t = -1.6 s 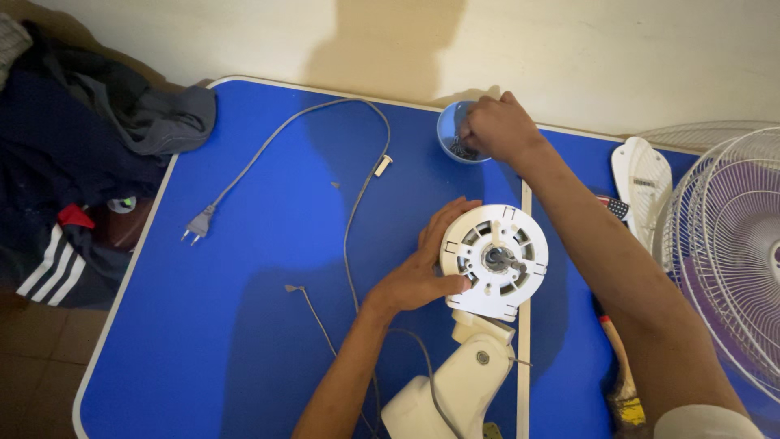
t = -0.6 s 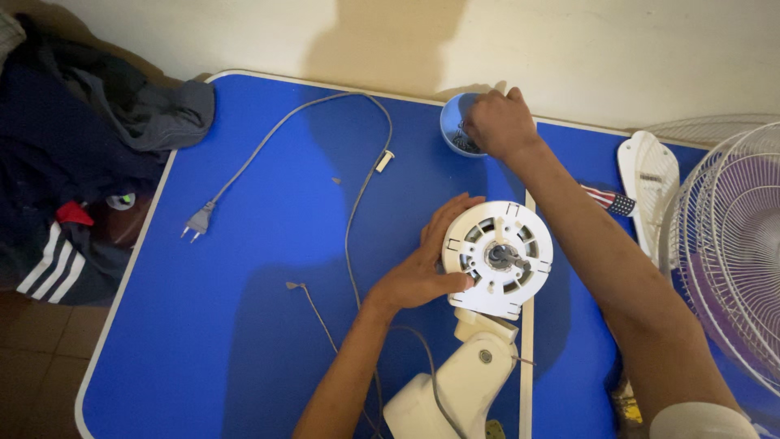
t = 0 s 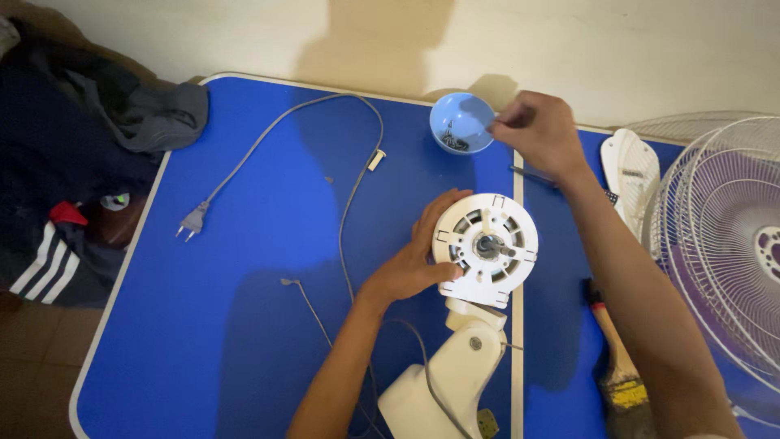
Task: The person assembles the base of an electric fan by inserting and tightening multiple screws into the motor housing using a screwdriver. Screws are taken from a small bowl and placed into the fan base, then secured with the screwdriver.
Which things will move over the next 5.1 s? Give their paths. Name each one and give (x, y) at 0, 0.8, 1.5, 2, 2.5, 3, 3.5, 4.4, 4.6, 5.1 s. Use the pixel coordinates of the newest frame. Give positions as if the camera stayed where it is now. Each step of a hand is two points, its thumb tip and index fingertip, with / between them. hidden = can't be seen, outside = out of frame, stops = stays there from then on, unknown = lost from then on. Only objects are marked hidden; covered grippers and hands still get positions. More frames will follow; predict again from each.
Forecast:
small metal screw: (486, 129) hidden hidden hidden hidden hidden (529, 228) (499, 205) (468, 234) (462, 239)
left hand: (458, 277)/(461, 196) (457, 277)/(462, 196) (460, 243)/(458, 195) (459, 246)/(461, 192) (461, 250)/(465, 198) (459, 246)/(461, 199) (449, 239)/(456, 198) (456, 244)/(459, 198) stops
right hand: (496, 128)/(505, 126) (541, 251)/(540, 231) (498, 252)/(490, 244) (492, 262)/(487, 260) (492, 262)/(493, 258) (489, 273)/(484, 249) (539, 228)/(547, 214) (517, 209)/(506, 198) (481, 235)/(469, 224) (473, 240)/(461, 229)

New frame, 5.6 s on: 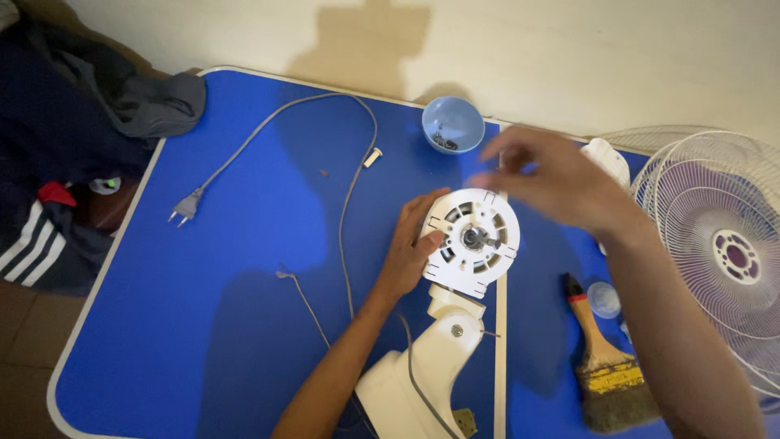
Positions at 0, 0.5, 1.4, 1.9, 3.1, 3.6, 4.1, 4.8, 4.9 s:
flag-patterned screwdriver: (553, 188) (549, 189) (598, 210) (544, 222) (479, 222) (473, 235) (499, 233) (501, 225) (501, 232)
left hand: (441, 236)/(443, 195) (445, 230)/(443, 197) (444, 233)/(439, 193) (447, 236)/(440, 197) (462, 249)/(466, 207) (483, 246)/(474, 196) (484, 246)/(457, 214) stops
right hand: (484, 186)/(488, 168) (552, 218)/(566, 190) (622, 217)/(699, 160) (555, 239)/(601, 178) (459, 230)/(479, 134) (458, 262)/(447, 159) (478, 250)/(494, 164) (471, 247)/(493, 150) (474, 257)/(491, 158)

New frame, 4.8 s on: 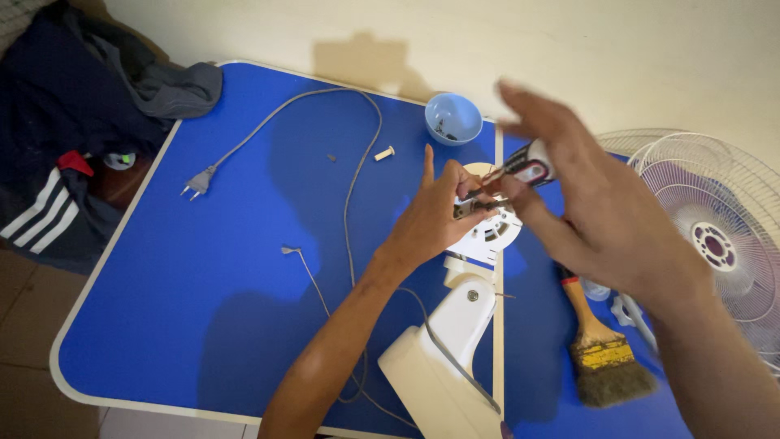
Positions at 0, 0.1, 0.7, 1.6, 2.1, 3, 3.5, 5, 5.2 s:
flag-patterned screwdriver: (509, 174) (512, 183) (516, 186) (501, 178) (501, 184) (515, 186) (478, 201) stops
left hand: (493, 215)/(466, 189) (491, 217)/(466, 186) (493, 214)/(467, 179) (493, 213)/(475, 180) (496, 211)/(479, 181) (489, 217)/(484, 173) (491, 220)/(485, 175) (486, 219)/(479, 169) (489, 221)/(487, 175)
right hand: (485, 190)/(508, 101) (487, 200)/(504, 111) (491, 183)/(513, 106) (483, 188)/(504, 144) (486, 192)/(500, 142) (522, 202)/(550, 181) (536, 195)/(533, 178) (553, 179)/(567, 184) (551, 197)/(544, 197)

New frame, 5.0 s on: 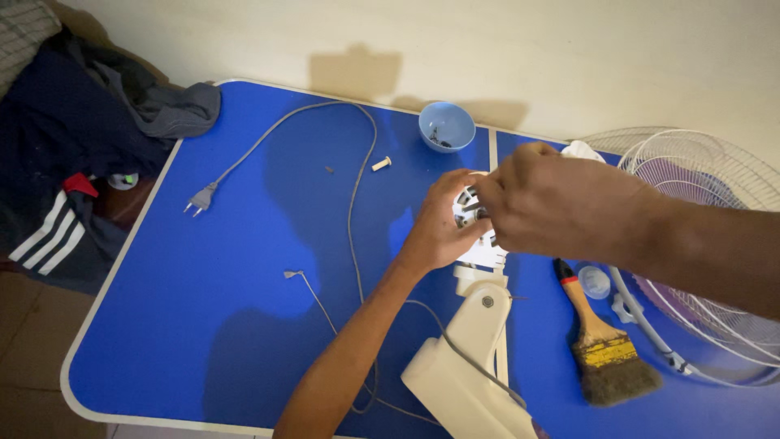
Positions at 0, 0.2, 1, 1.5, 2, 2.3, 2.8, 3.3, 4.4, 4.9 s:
white fan motor housing with stand: (479, 222) (481, 224) (486, 226) (477, 220) (483, 222) (483, 224) (470, 226) (452, 215) stops
flag-patterned screwdriver: (478, 206) (483, 208) (572, 170) (539, 244) (552, 197) stops
left hand: (488, 225)/(479, 176) (491, 227)/(486, 182) (493, 235)/(481, 171) (476, 239)/(468, 176) (470, 231)/(467, 176) (471, 230)/(469, 181) (451, 234)/(446, 188) (424, 222)/(430, 179) stops
right hand: (551, 184)/(565, 188) (550, 201)/(544, 202) (578, 194)/(594, 183) (520, 242)/(535, 230) (538, 215)/(538, 193) (510, 222)/(507, 208) (500, 227)/(496, 211) (472, 120)/(470, 115) (446, 138)/(440, 140) (459, 106)/(458, 108)

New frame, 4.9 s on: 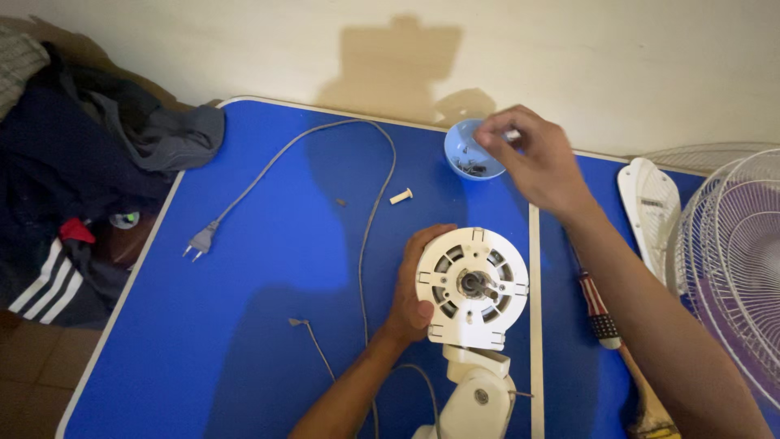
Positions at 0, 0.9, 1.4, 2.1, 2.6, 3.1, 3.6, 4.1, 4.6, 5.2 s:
white fan motor housing with stand: (472, 287) (484, 308) (483, 299) (476, 288) (476, 287) (479, 299) (482, 301) (483, 298) stops
flag-patterned screwdriver: (591, 295) (591, 295) (591, 295) (591, 295) (607, 299) (730, 405) outside outside hidden outside
small metal screw: (477, 137) (512, 278) (497, 273) (484, 270) stops
left hand: (430, 303)/(446, 230) (445, 334)/(455, 243) (448, 319)/(456, 238) (434, 300)/(448, 235) (432, 306)/(447, 234) (437, 297)/(480, 246) (450, 298)/(484, 261) stops
right hand: (485, 139)/(484, 139) (520, 284)/(519, 279) (501, 279)/(498, 273) (567, 250)/(572, 221) (599, 284)/(621, 272) (722, 253)/outside (629, 259)/(722, 205) (589, 256)/(647, 200) (553, 262)/(605, 202) (580, 242)/(649, 194)

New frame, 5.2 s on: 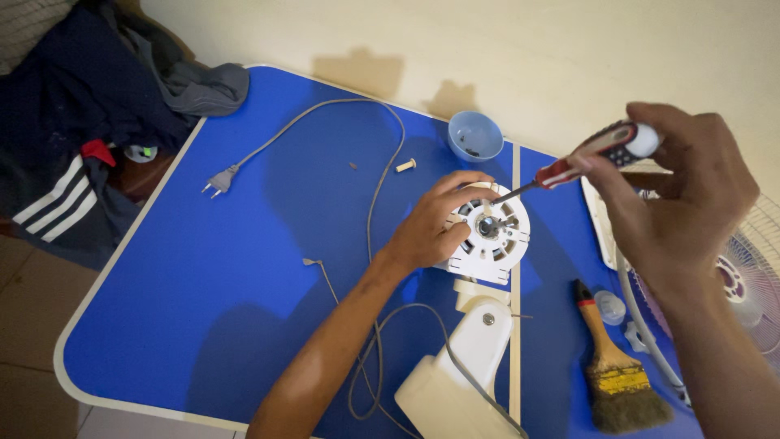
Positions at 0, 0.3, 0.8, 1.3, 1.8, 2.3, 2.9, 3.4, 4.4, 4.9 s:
flag-patterned screwdriver: (578, 163) (564, 174) (580, 188) (599, 198) (636, 196) (628, 189) (647, 195) (669, 205) (634, 193) (653, 192)
left hand: (461, 230)/(492, 199) (462, 230)/(493, 199) (478, 227)/(491, 200) (494, 210)/(503, 193) (510, 209)/(508, 201) (501, 208)/(508, 197) (501, 208)/(509, 198) (495, 208)/(504, 199) (498, 209)/(505, 204) (498, 207)/(506, 197)
right hand: (579, 158)/(630, 116) (573, 190)/(585, 129) (581, 186)/(606, 130) (578, 161)/(614, 80) (603, 153)/(671, 41) (558, 167)/(583, 106) (561, 170)/(588, 103) (564, 166)/(578, 103) (575, 163)/(597, 91) (568, 173)/(588, 115)

